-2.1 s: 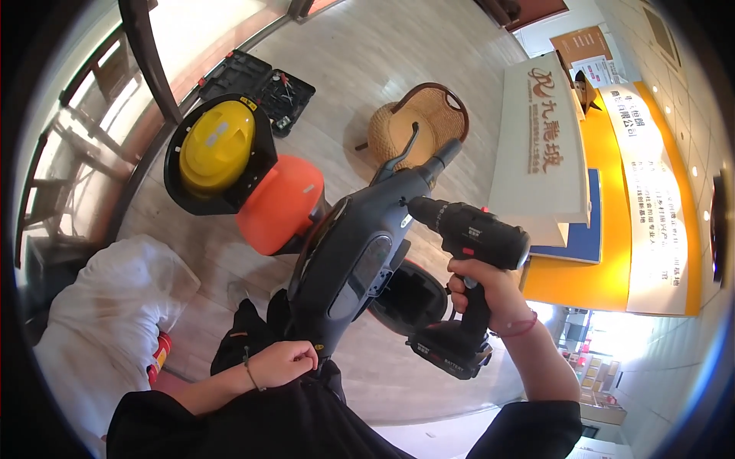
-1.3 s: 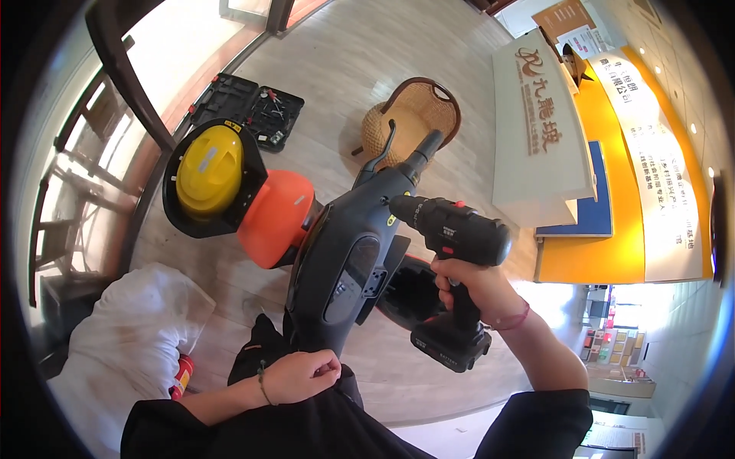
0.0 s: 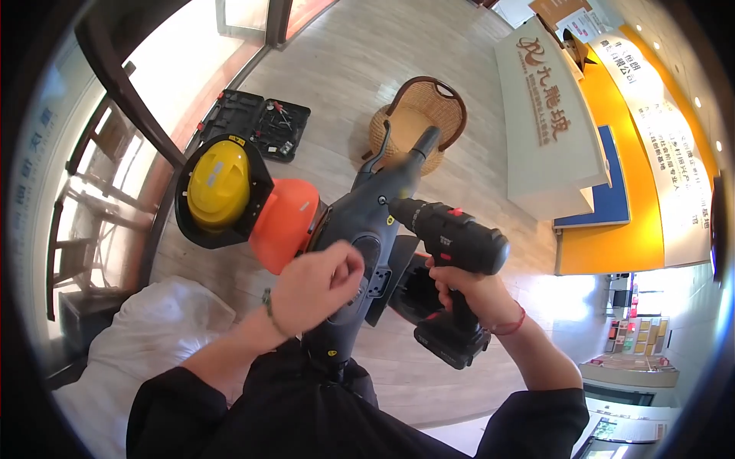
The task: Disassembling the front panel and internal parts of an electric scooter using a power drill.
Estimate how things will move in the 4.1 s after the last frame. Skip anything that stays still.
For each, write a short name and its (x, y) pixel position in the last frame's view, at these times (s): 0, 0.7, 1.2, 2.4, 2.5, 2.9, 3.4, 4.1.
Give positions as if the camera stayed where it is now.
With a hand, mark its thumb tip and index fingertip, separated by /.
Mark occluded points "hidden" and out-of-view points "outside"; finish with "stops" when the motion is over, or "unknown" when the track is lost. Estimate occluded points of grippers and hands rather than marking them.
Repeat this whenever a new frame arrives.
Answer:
black cordless power drill: (456, 250) (459, 309) (449, 328) (447, 258) (449, 257) (453, 235) (443, 239) (447, 240)
left hand: (357, 281)/(354, 273) (379, 200)/(376, 194) (370, 193)/(361, 184) (369, 221)/(349, 215) (371, 221)/(350, 216) stops
right hand: (435, 274)/(431, 269) (443, 329)/(436, 316) (432, 345)/(425, 333) (429, 285)/(426, 273) (432, 283)/(429, 272) (440, 265)/(441, 256) (427, 239)/(416, 255) (427, 257)/(426, 263)

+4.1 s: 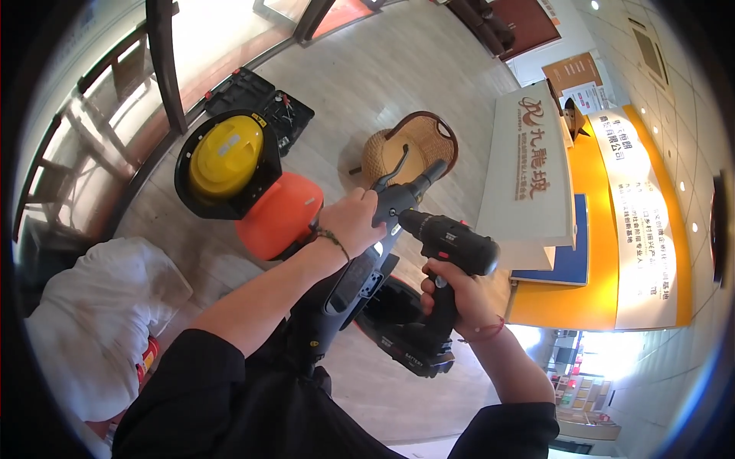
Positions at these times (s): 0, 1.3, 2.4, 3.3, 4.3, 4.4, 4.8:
black cordless power drill: (451, 252) (420, 333) (392, 386) (401, 372) (373, 359) (369, 361) (339, 375)
left hand: (381, 225)/(368, 214) (387, 208)/(384, 200) (297, 346)/(292, 334) (321, 331)/(306, 324) (302, 339)/(291, 332) (297, 336)/(287, 330) (286, 336)/(277, 348)
right hand: (434, 262)/(430, 268) (401, 351)/(402, 337) (373, 400)/(372, 382) (383, 385)/(381, 369) (365, 375)/(365, 368) (366, 376)/(366, 365) (342, 385)/(341, 372)

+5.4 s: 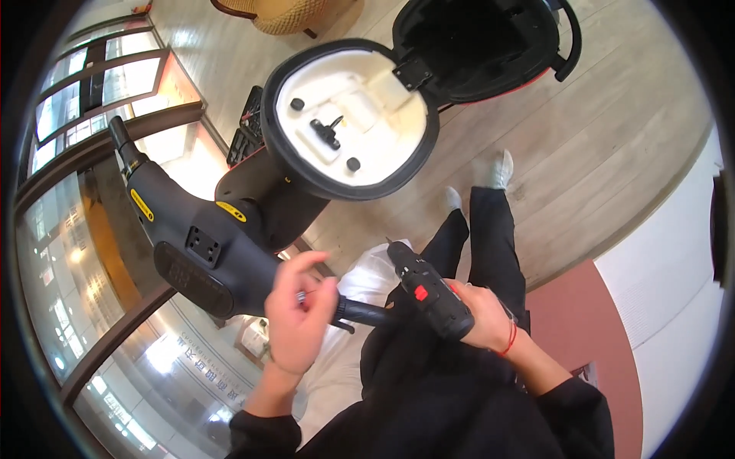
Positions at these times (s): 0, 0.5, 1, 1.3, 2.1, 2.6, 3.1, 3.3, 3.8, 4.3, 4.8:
black cordless power drill: (433, 296) (459, 282) (384, 295) (349, 287) (334, 264) (366, 269) (403, 286) (408, 278) (389, 265) (455, 249) (472, 118)
left hand: (331, 290)/(320, 265) (375, 335)/(367, 342) (290, 360)/(286, 369) (283, 360)/(279, 364) (345, 358)/(341, 358) (369, 353)/(364, 352) (388, 323)/(384, 329) (393, 329)/(390, 333) (386, 321)/(380, 335) (390, 289)/(381, 293) (324, 203)/(298, 205)
right hand: (440, 316)/(440, 284) (473, 302)/(462, 282) (394, 319)/(384, 310) (356, 309)/(342, 305) (346, 281)/(332, 291) (381, 287)/(367, 289) (391, 284)/(380, 284) (386, 279)/(376, 282) (399, 282)/(395, 281) (459, 278)/(456, 273) (470, 166)/(445, 143)

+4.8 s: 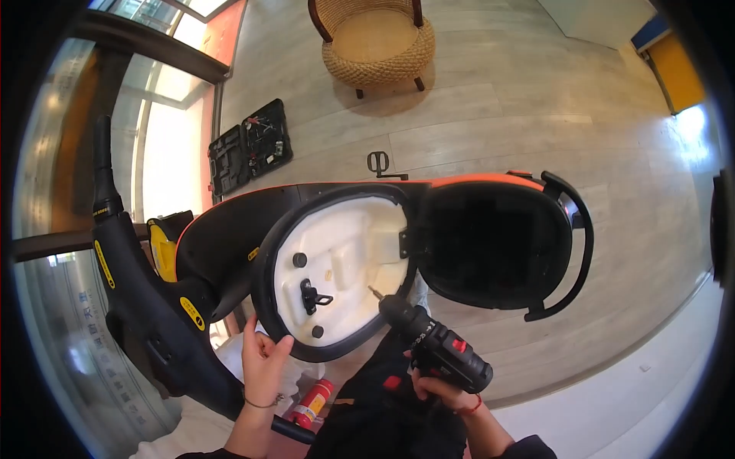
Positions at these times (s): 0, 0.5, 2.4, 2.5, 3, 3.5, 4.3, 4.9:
black cordless power drill: (442, 348) (565, 293) (336, 354) (317, 357) (303, 342) (290, 350) (268, 364) (257, 310)
black hinged scooter seat with white underside: (335, 272) (373, 279) hidden hidden hidden hidden hidden hidden
left hand: (288, 342)/(260, 315) (411, 382)/(365, 375) unknown
right hand: (418, 383)/(410, 354) (544, 329)/(531, 292) (305, 349)/(301, 357) (289, 355)/(286, 362) (246, 360)/(243, 367) (230, 358)/(226, 364) (215, 355)/(211, 359) (224, 315)/(221, 317)

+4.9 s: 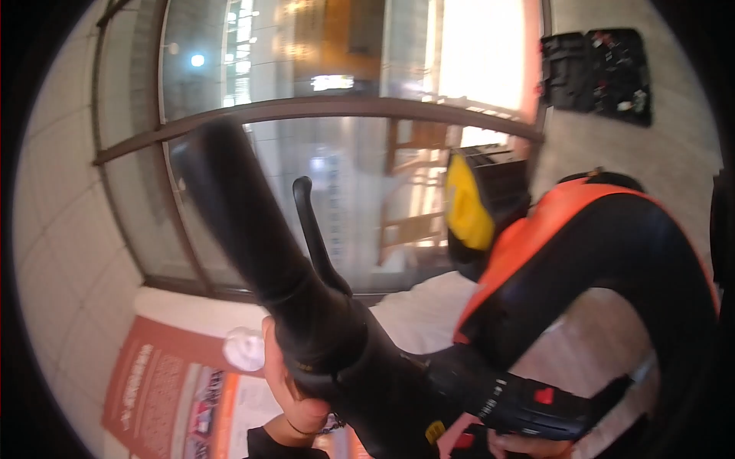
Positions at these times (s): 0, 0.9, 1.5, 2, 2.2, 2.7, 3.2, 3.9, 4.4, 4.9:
black handlebar cover panel with display: (350, 419) (350, 419) (350, 419) (350, 419) (350, 411) (345, 428) outside outside outside outside
left hand: (292, 407)/(281, 324) (367, 332)/(315, 301) (342, 287)/(376, 270) (321, 262)/(368, 267) (322, 268)/(368, 270) (277, 290)/(345, 303) (335, 416)/(351, 428) outside outside outside

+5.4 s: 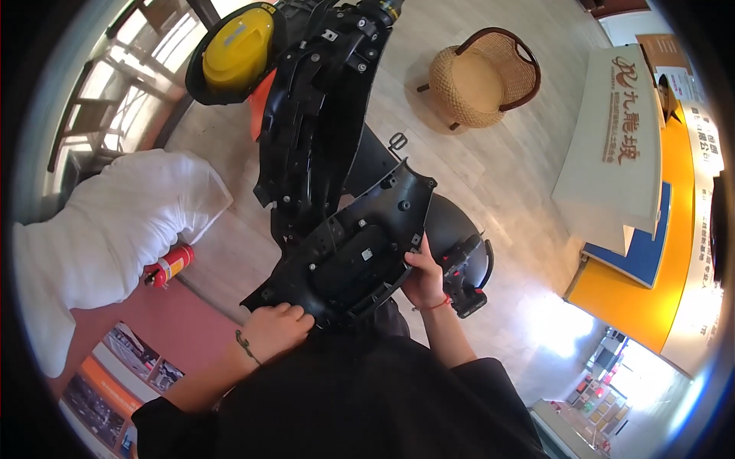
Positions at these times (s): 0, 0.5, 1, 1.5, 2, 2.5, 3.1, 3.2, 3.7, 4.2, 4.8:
black handlebar cover panel with display: (350, 255) (359, 263) (314, 282) (320, 283) (317, 286) (317, 286) (317, 286) (317, 286) (329, 309) (341, 323) (361, 336)
left hand: (305, 333)/(298, 329) (291, 253)/(290, 261) (309, 198)/(293, 209) (311, 199)/(301, 213) (310, 193)/(310, 215) (325, 188)/(318, 205) (329, 190)/(319, 211) (332, 192)/(323, 216) (340, 240)/(332, 253) (237, 324)/(245, 322) (313, 342)/(316, 325)
right hand: (410, 257)/(406, 218) (413, 264)/(409, 230) (358, 313)/(361, 279) (393, 284)/(414, 249) (303, 224)/(318, 226) (313, 217)/(320, 230) (333, 253)/(343, 261) (338, 248)/(345, 257) (343, 291)/(353, 274) (381, 308)/(384, 293) (418, 342)/(426, 324)

